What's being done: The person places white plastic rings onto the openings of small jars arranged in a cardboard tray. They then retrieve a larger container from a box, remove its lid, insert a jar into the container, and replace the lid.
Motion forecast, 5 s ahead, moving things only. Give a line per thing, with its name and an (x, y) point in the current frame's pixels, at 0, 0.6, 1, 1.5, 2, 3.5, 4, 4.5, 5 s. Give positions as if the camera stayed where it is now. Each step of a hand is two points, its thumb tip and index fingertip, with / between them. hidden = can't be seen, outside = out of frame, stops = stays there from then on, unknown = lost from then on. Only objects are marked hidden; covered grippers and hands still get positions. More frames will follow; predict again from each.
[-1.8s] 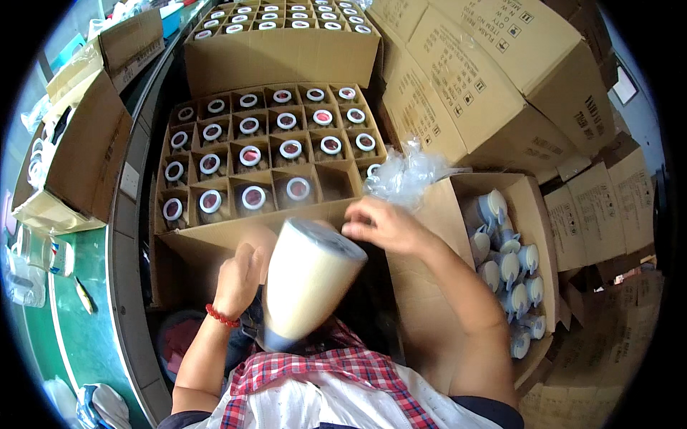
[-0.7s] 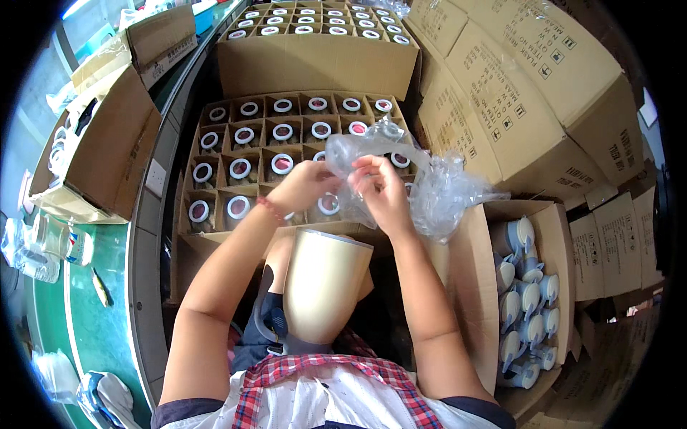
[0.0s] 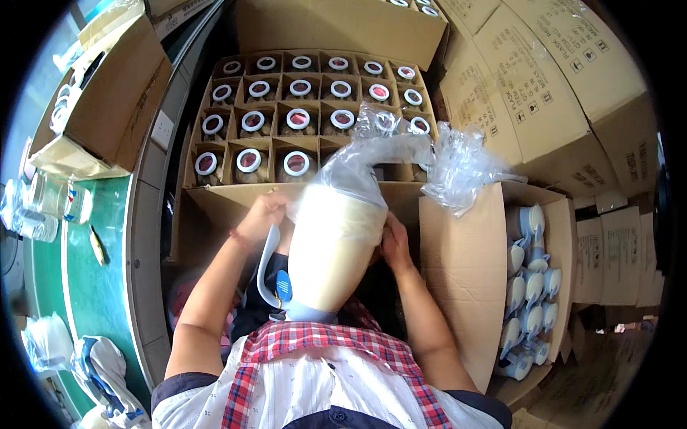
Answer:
cream jug with grey handle: (331, 255) (331, 255) (289, 264) (39, 277) (30, 258) stops
clear plastic bag: (349, 182) (313, 242) (288, 262) (25, 272) (21, 262) stops
round grey lid: hidden hidden hidden hidden hidden (311, 200) (330, 209) (323, 204) (288, 149)
left hand: (281, 209)/(289, 211) (247, 322)/(256, 309) (241, 314)/(243, 303) (36, 289)/(37, 290) (20, 226)/(12, 234) (368, 269)/(362, 205) (321, 251)/(316, 208) (275, 187)/(294, 152) (261, 145)/(253, 160)
right hand: (384, 229)/(375, 227) (408, 326)/(406, 321) (550, 309)/(556, 300) (572, 261)/(583, 250) unknown

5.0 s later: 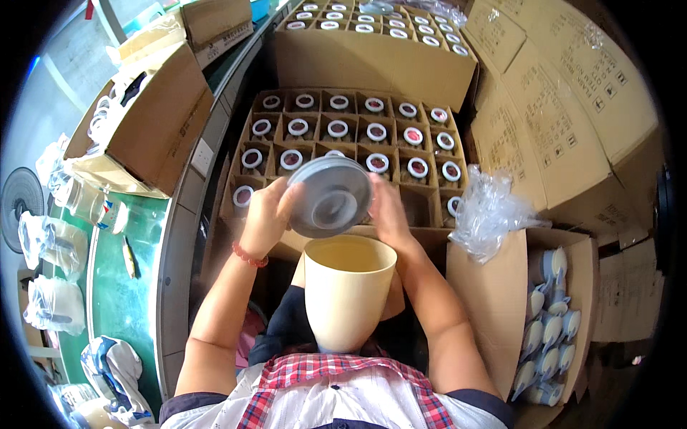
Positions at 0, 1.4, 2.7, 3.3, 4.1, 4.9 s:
round grey lid: (328, 196) (333, 182) (251, 192) (269, 158) (288, 167) (238, 216)
silvery glass jar with white ring: (454, 208) (454, 208) (456, 201) (345, 169) (363, 205) (352, 248)
left hand: (302, 189)/(293, 201) (337, 197)/(310, 204) (278, 199)/(299, 199) (313, 153)/(351, 149) (321, 175)/(342, 170) (242, 229)/(256, 220)
right hand: (375, 179)/(358, 177) (351, 184)/(355, 194) (458, 205)/(463, 196) (350, 213)/(335, 187) (385, 170)/(371, 176) (359, 258)/(362, 237)

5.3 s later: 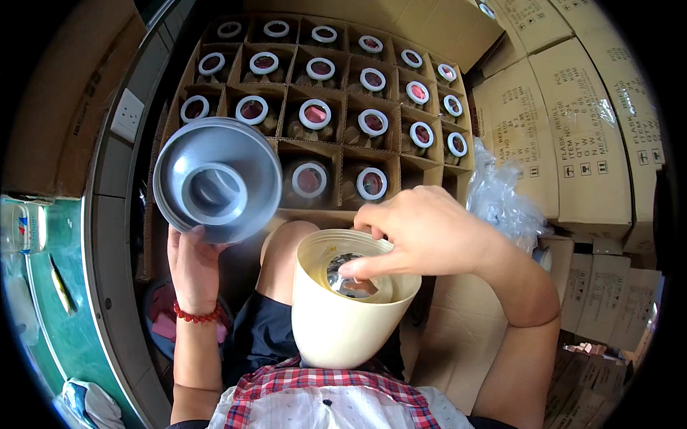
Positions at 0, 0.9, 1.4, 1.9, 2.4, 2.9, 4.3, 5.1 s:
cream jug with grey handle: (349, 304) (347, 314) (335, 320) (351, 321) (348, 321) (353, 317) (352, 315) (332, 321)
round grey lid: (217, 180) (368, 261) (350, 276) (372, 279) (371, 273) (381, 264) (376, 265) (341, 270)
left hand: (194, 224)/(196, 202) (322, 272)/(337, 266) (288, 270)/(315, 271) (368, 307)/(356, 301) (329, 289)/(335, 282) (373, 299)/(374, 277) (351, 280)/(360, 277) (295, 291)/(315, 290)
right hand: (355, 267)/(380, 233) (427, 284)/(398, 271) (383, 312)/(381, 299) (431, 275)/(401, 285) (421, 289)/(394, 287) (413, 195)/(370, 218) (407, 221)/(362, 234) (396, 261)/(359, 247)

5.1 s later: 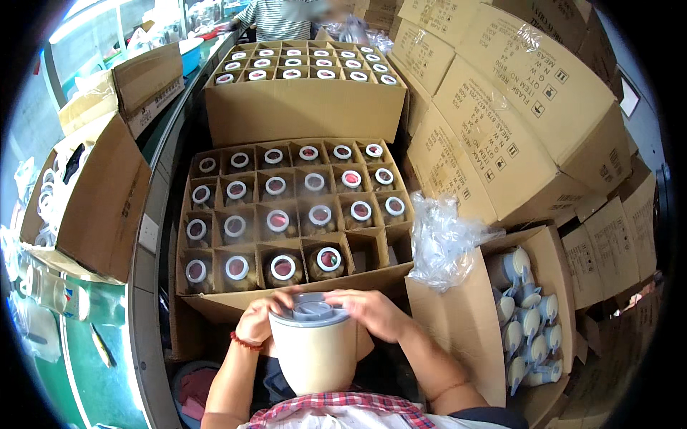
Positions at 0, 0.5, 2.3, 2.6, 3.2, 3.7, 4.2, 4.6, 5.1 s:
cream jug with grey handle: (316, 349) (316, 348) (336, 364) (344, 386) (320, 360) (326, 347) (326, 347) (326, 347) (315, 346)
round grey lid: (311, 309) (312, 307) (337, 329) (352, 367) (329, 313) (329, 295) (329, 295) (329, 295) (308, 291)
clear plastic bag: hidden hidden hidden hidden (470, 263) (446, 257) (397, 262) (337, 277) (311, 341)
left hand: (277, 317)/(291, 318) (284, 315)/(297, 318) (300, 289)/(315, 286) (332, 328)/(348, 333) (279, 329)/(273, 340) (397, 286)/(386, 240) (326, 251)/(335, 251) (272, 323)/(270, 325) outside/(286, 426)
right hand: (346, 296)/(326, 296) (350, 288)/(325, 292) (355, 340)/(338, 327) (356, 401)/(364, 373) (397, 325)/(407, 304) (452, 277)/(443, 276) (415, 289)/(405, 293) (374, 349)/(370, 350) (372, 402)/(371, 402)

